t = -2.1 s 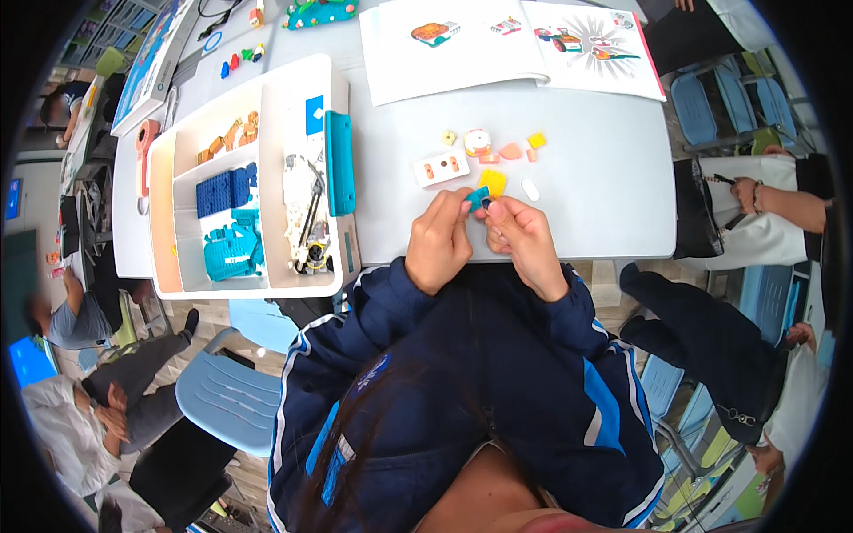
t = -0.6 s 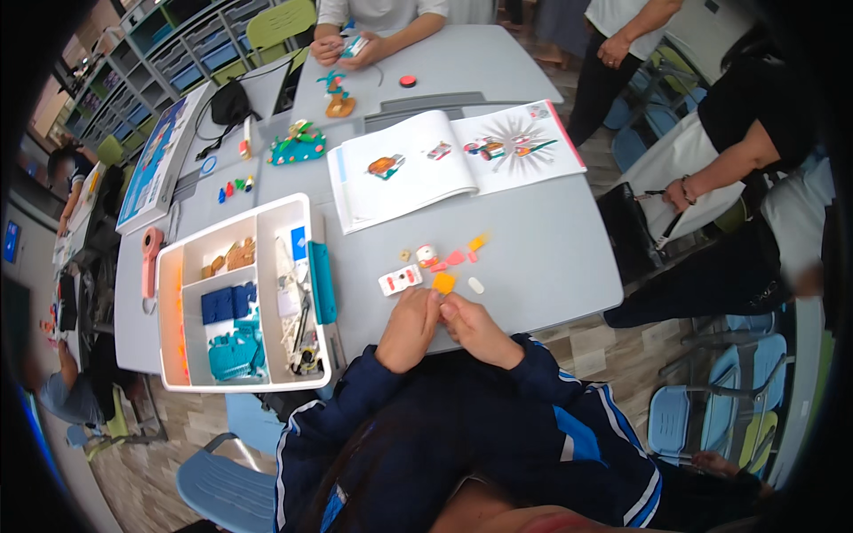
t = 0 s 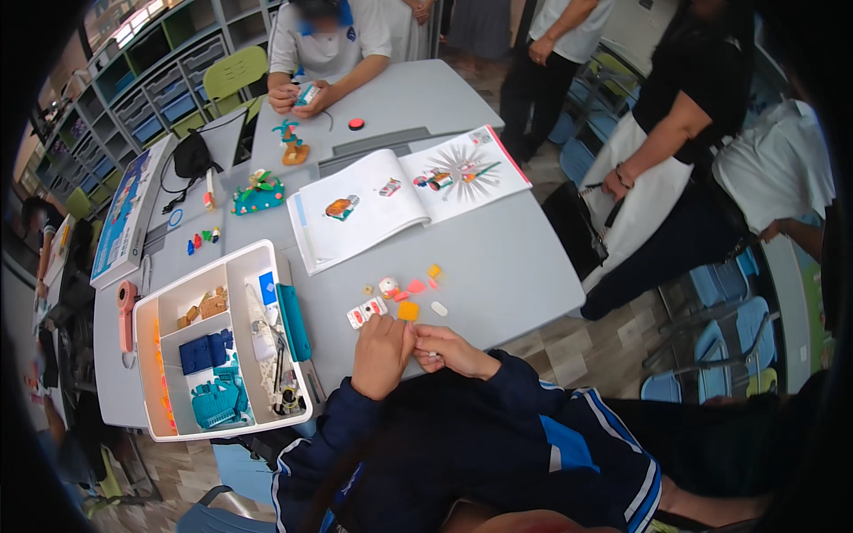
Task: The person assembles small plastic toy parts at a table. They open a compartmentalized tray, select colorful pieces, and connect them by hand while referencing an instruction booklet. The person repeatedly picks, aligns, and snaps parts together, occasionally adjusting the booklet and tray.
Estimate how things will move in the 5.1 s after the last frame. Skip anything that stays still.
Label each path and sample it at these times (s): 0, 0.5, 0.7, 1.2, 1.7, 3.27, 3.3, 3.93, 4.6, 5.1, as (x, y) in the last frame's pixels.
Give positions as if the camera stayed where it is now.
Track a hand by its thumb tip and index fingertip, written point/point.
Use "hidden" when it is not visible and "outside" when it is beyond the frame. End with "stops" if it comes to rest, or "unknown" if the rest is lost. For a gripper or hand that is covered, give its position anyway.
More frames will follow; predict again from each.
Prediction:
left hand: (411, 328)/(402, 337) (409, 329)/(403, 339) (411, 329)/(405, 341) (414, 312)/(411, 332) (408, 307)/(409, 332) (373, 329)/(364, 307) (373, 331)/(364, 309) (380, 327)/(366, 309) (385, 326)/(373, 307) (388, 328)/(373, 308)
right hand: (414, 338)/(412, 347) (412, 334)/(414, 350) (412, 335)/(410, 351) (417, 326)/(405, 332) (433, 327)/(422, 338) (452, 263)/(441, 267) (448, 266)/(439, 266) (385, 314)/(381, 308) (389, 305)/(380, 300) (393, 306)/(385, 302)

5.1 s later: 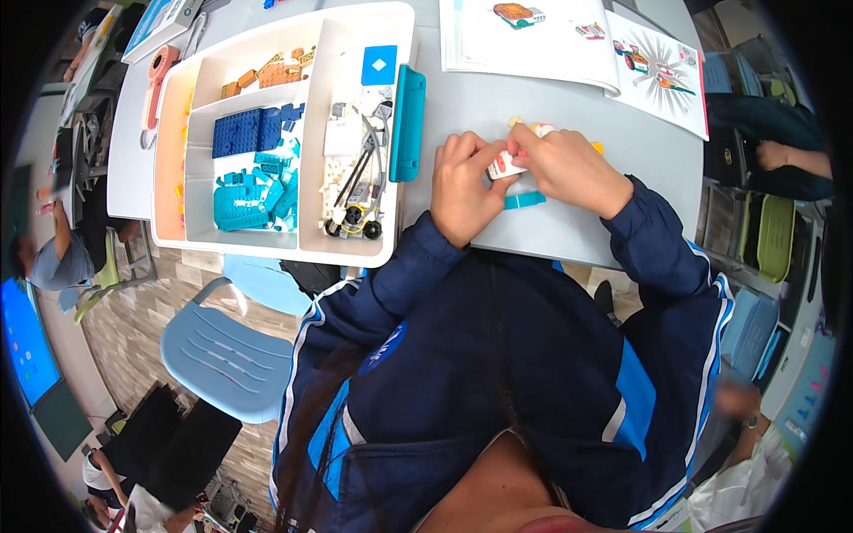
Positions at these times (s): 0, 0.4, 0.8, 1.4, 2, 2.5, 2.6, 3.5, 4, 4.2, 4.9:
white brick plate with coral stripes: (507, 164) (513, 159) (513, 158) (509, 150) (516, 145) (503, 136) stops
long teal brick: (524, 200) (524, 200) (524, 200) (524, 200) (519, 167) (502, 161) stops
small pink pieces: (570, 152) (570, 152) (570, 152) (570, 152) (570, 152) (568, 151) (566, 152) (527, 205) (511, 195) (504, 191) (479, 176)
small brown and tan bricks: hidden hidden hidden outside hidden hidden hidden hidden hidden hidden (609, 149)
left hand: (510, 178)/(508, 148) (513, 177)/(512, 148) (517, 174)/(510, 148) (500, 168)/(502, 127) (494, 179)/(512, 153) (544, 156)/(556, 146) (542, 151)/(549, 146) (522, 177)/(548, 185) (475, 139)/(463, 191) (489, 133)/(492, 155) (517, 157)/(521, 158)
right hand: (531, 158)/(524, 148) (536, 132)/(537, 125) (299, 43)/(306, 34) outside (590, 162)/(591, 145) (579, 156)/(576, 143) (578, 155)/(576, 143) (549, 214)/(538, 193) (564, 132)/(562, 108) (563, 130)/(562, 117) (617, 108)/(589, 109)

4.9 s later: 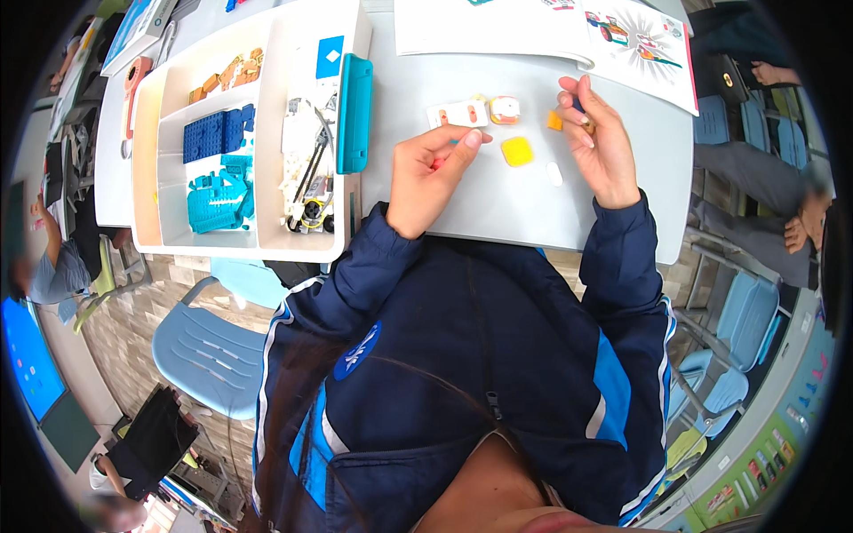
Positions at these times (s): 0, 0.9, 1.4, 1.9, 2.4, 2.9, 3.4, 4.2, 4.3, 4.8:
small pink pieces: (439, 161) hidden hidden (167, 203) hidden hidden hidden hidden hidden hidden
small brown and tan bricks: (584, 125) (537, 170) (549, 153) (546, 155) (544, 163) (545, 165) (536, 187) (534, 181) (532, 184) (527, 190)
small dark blue brick: hidden (505, 148) (515, 148) (524, 148) (532, 148) (522, 150) (519, 157) (514, 168) (514, 170) (506, 175)
tiny white bricks: hidden (526, 189) (533, 186) (539, 183) (545, 180) (543, 184) (535, 206) (540, 206) (538, 208) (510, 211)
left hand: (478, 138)/(484, 139) (515, 181)/(515, 165) (140, 150)/(151, 136) (169, 182)/(171, 180) (147, 181)/(149, 155) (493, 253)/(509, 228) (514, 189)/(528, 177) (520, 218)/(533, 209) (521, 222)/(536, 210) (514, 227)/(534, 217)
right hand: (590, 80)/(559, 84) (527, 127)/(478, 116) (540, 117)/(526, 117) (547, 117)/(527, 119) (561, 122)/(514, 118) (561, 120)/(508, 116) (559, 143)/(504, 137) (554, 144)/(504, 137) (552, 145)/(505, 138) (543, 155)/(495, 150)

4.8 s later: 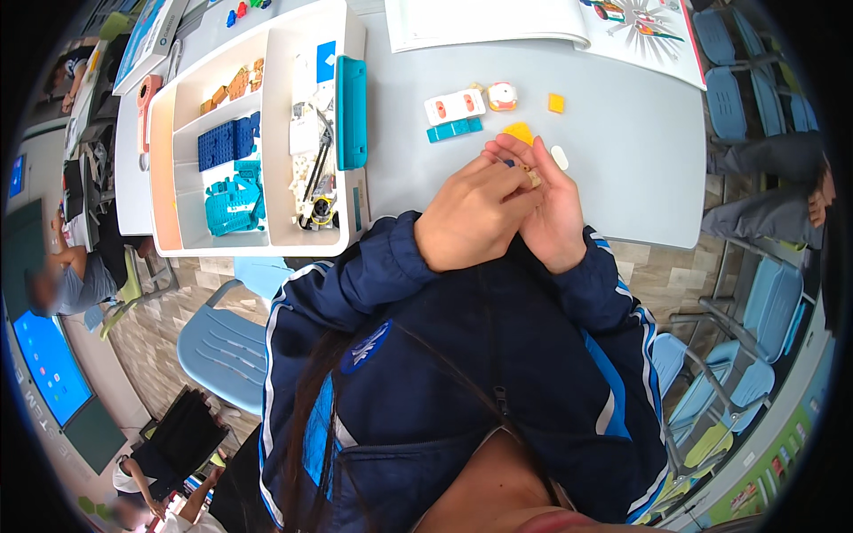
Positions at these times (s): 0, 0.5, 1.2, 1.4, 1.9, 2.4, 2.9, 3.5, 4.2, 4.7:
white oval tile: (560, 157) (554, 150) (547, 142) (399, 129) (313, 136) hidden hidden hidden hidden hidden
small brown and tan bricks: (532, 176) hidden hidden hidden hidden (471, 101) (473, 151) (462, 183) hidden hidden
small dark blue brick: (509, 163) hidden hidden hidden hidden (448, 90) (444, 138) (333, 126) (260, 127) hidden
tiny white bricks: (512, 197) (462, 203) hidden hidden hidden hidden hidden hidden hidden hidden
left hand: (520, 214)/(539, 203) (441, 208)/(456, 193) (302, 167)/(304, 150) (296, 163)/(295, 149) (304, 167)/(304, 157) (305, 171)/(306, 162) (389, 191)/(404, 161) (357, 181)/(373, 164) (254, 133)/(259, 118) (235, 125)/(238, 116)
right hand: (545, 139)/(496, 138) (573, 152)/(547, 160) (550, 149)/(558, 142) (410, 138)/(418, 122) (313, 138)/(317, 129) (457, 50)/(408, 57) (475, 75)/(399, 90) (433, 131)/(395, 141) (206, 65)/(241, 61) (209, 99)/(241, 92)

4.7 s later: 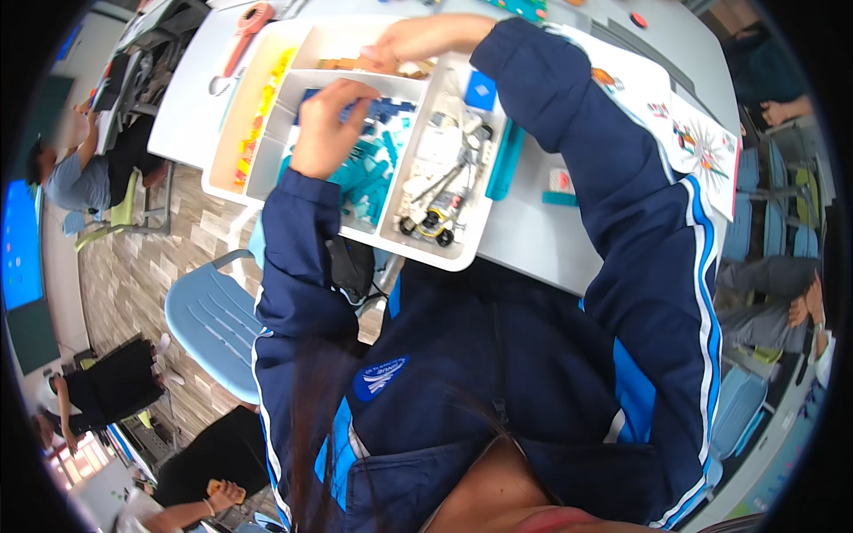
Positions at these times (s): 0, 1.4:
left hand: (366, 100)/(374, 93) (594, 217)/(596, 186)
right hand: (352, 60)/(372, 71) (599, 212)/(604, 185)

